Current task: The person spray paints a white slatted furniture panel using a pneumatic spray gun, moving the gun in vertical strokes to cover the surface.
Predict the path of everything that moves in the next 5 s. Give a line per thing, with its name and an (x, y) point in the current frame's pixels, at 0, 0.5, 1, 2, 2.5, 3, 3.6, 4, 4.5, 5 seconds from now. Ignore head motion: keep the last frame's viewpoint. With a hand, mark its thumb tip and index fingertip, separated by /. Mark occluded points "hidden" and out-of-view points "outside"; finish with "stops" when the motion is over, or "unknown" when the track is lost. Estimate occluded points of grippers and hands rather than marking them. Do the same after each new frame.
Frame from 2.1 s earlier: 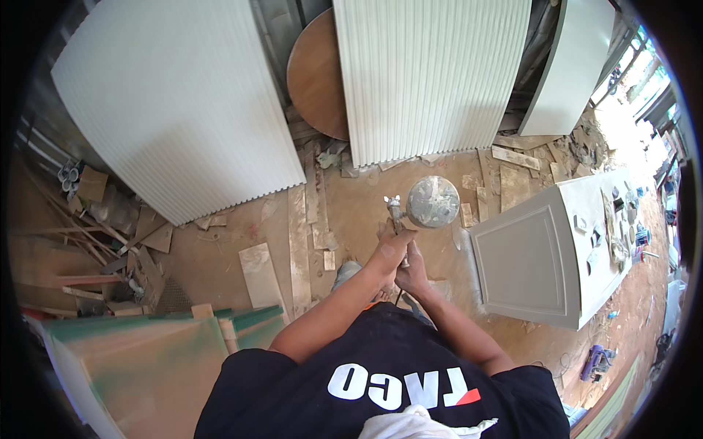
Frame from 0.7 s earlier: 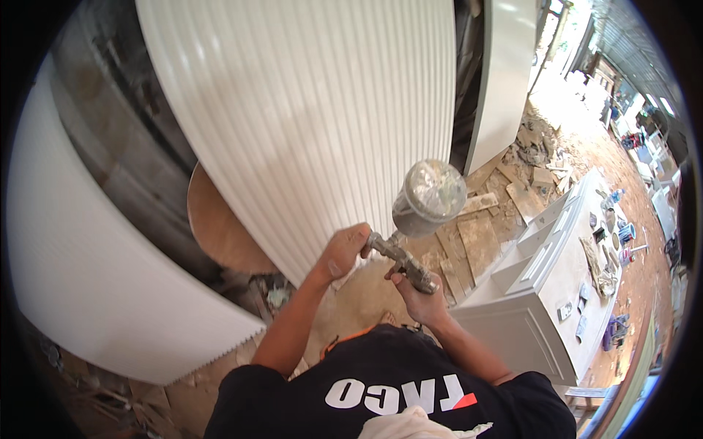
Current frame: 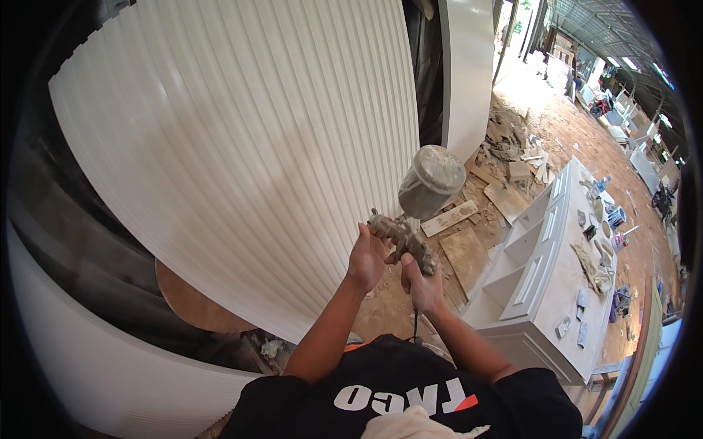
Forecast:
pneumatic spray gun with paint cup and hose: (415, 215) (401, 166) (399, 149) (447, 73) (456, 46) (438, 169) (427, 233) (381, 268) (416, 244) (444, 253)
left hand: (361, 222)/(390, 221) (394, 236)/(404, 241) (397, 213)/(406, 210) (331, 316)/(332, 322) (324, 317)/(324, 322) (326, 338)/(325, 342) (332, 348)/(330, 353) (326, 364)/(325, 368) (346, 384)/(345, 390) (351, 410)/(349, 418)
right hand: (404, 253)/(393, 258) (384, 194)/(380, 196) (387, 177)/(383, 176) (436, 85)/(434, 93) (446, 55)/(441, 61) (430, 184)/(428, 189) (420, 248)/(421, 252) (384, 284)/(385, 283) (410, 256)/(412, 263) (432, 260)/(429, 265)

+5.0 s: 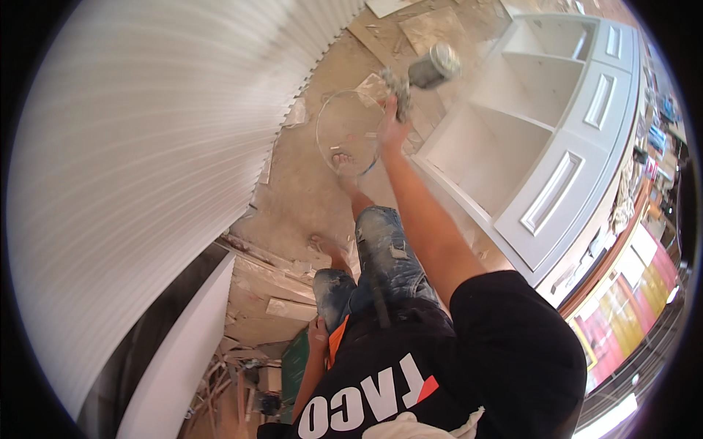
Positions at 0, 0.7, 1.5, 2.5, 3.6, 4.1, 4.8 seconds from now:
pneumatic spray gun with paint cup and hose: (415, 82) (467, 181) (342, 179) (173, 323) (185, 385) (216, 391) hidden
left hand: (319, 318)/(320, 319) (294, 306)/(290, 306) (306, 316)/(302, 311) (327, 332)/(331, 324) (302, 326)/(308, 317) (312, 317)/(318, 311) (207, 297)/(208, 288)
right hand: (392, 97)/(385, 100) (444, 179)/(449, 184) (338, 207)/(346, 194) (204, 332)/(201, 313) (206, 388)/(200, 378) (239, 400)/(231, 386) unknown

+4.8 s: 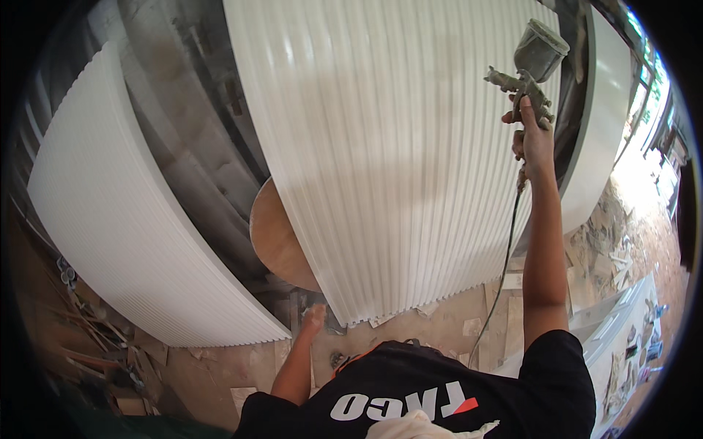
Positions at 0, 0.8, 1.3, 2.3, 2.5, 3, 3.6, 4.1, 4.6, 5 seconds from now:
pneumatic spray gun with paint cup and hose: (529, 75) (485, 263) (520, 274) (450, 189) (478, 92) (524, 19) (569, 131) (536, 211) (507, 264) (484, 283)
left hand: (323, 306)/(321, 307) (331, 285)/(331, 290) (309, 346)/(307, 348) (325, 267)/(320, 252) (334, 186)/(318, 165) (332, 160)/(303, 150) (304, 190)/(288, 193) (308, 275)/(309, 280) (361, 365)/(350, 372) (365, 391)/(353, 392)
right hand: (526, 97)/(512, 100) (475, 284)/(469, 293) (500, 285)/(497, 293) (435, 212)/(438, 218) (467, 113)/(465, 131) (517, 27)/(516, 43) (559, 137)/(556, 142) (526, 216)/(523, 220) (498, 269)/(495, 274) (477, 290)/(474, 295)

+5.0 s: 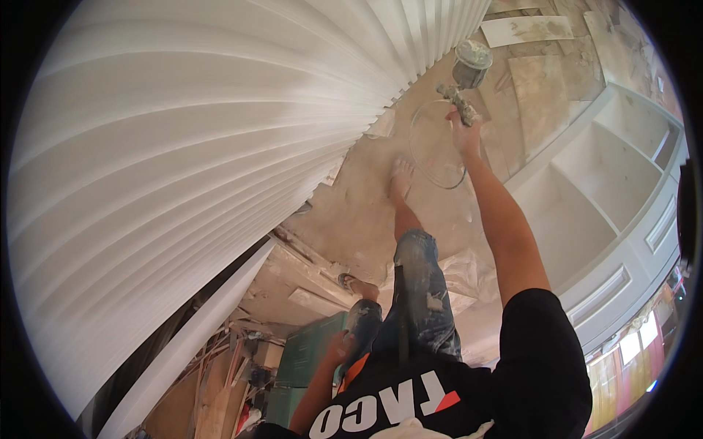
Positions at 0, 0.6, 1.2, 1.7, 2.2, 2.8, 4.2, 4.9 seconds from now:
pneumatic spray gun with paint cup and hose: (465, 86) (481, 68) (367, 155) (237, 294) (183, 376) (226, 390) (508, 268) (488, 250)
left hand: (352, 338)/(346, 331) (363, 330)/(354, 322) (360, 334)/(347, 325) (292, 312)/(282, 298) (126, 342)/(122, 312) (147, 326)/(141, 300) (341, 255)/(320, 241) (372, 193)/(391, 154)
right hand: (452, 107)/(451, 113) (465, 84)/(465, 86) (380, 183)/(382, 167) (257, 321)/(260, 295) (212, 390)/(217, 371) (252, 397)/(262, 378) (486, 277)/(492, 272) (476, 239)/(477, 245)

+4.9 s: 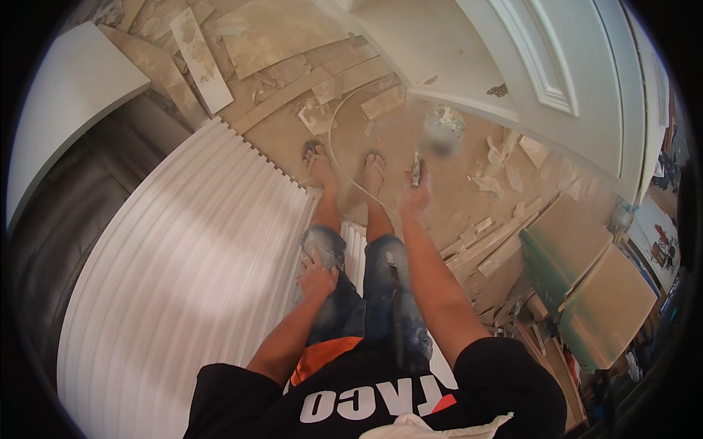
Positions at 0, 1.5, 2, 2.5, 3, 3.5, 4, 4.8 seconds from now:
pneumatic spray gun with paint cup and hose: (432, 146) (353, 1) outside (238, 74) (258, 148) (339, 194) (371, 167) (352, 167)
pale paper scrap: hidden hidden hidden (314, 202) (314, 202) (314, 202) (323, 189) hidden
left hand: (334, 270)/(310, 248) (341, 264)/(315, 245) (341, 260)/(315, 243) (348, 254)/(319, 239) (379, 243)/(345, 238) (361, 221)/(361, 220) (328, 192)/(336, 188) (365, 222)/(362, 218)
right hand: (409, 169)/(423, 160) (334, 33)/(356, 23) outside (255, 111)/(250, 90) (297, 169)/(286, 149) (370, 205)/(349, 197) (390, 184)/(378, 180) (376, 184)/(365, 172)

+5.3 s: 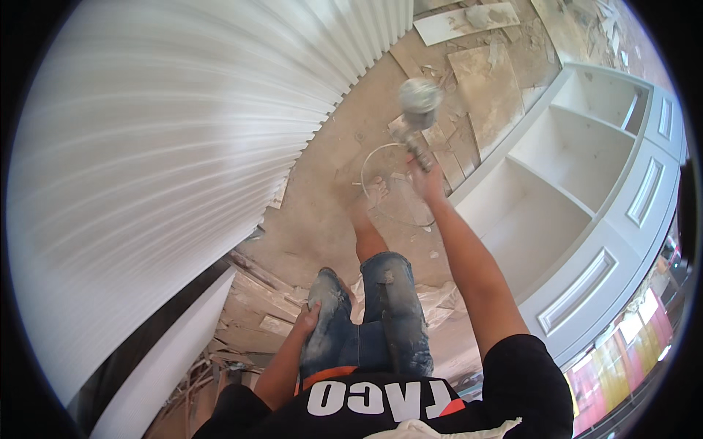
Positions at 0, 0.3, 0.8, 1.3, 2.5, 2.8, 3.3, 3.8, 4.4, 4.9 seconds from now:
pneumatic spray gun with paint cup and hose: (416, 124) (444, 97) (325, 188) (379, 233) (280, 292) (260, 282) (204, 332) (102, 354) hidden (580, 178)
left hand: (320, 300)/(306, 303) (322, 307)/(302, 301) (336, 317)/(311, 306) (328, 326)/(314, 314) (303, 341)/(293, 327) (285, 339)/(281, 325) (262, 335)/(264, 324) (248, 317)/(250, 308) (252, 283)/(253, 274) (241, 266)/(242, 257)
right hand: (410, 157)/(415, 152) (427, 129)/(433, 123) (338, 215)/(342, 200) (366, 261)/(376, 248) (303, 318)/(301, 298) (279, 315)/(283, 294) (229, 359)/(226, 339) (169, 383)/(155, 355) unknown

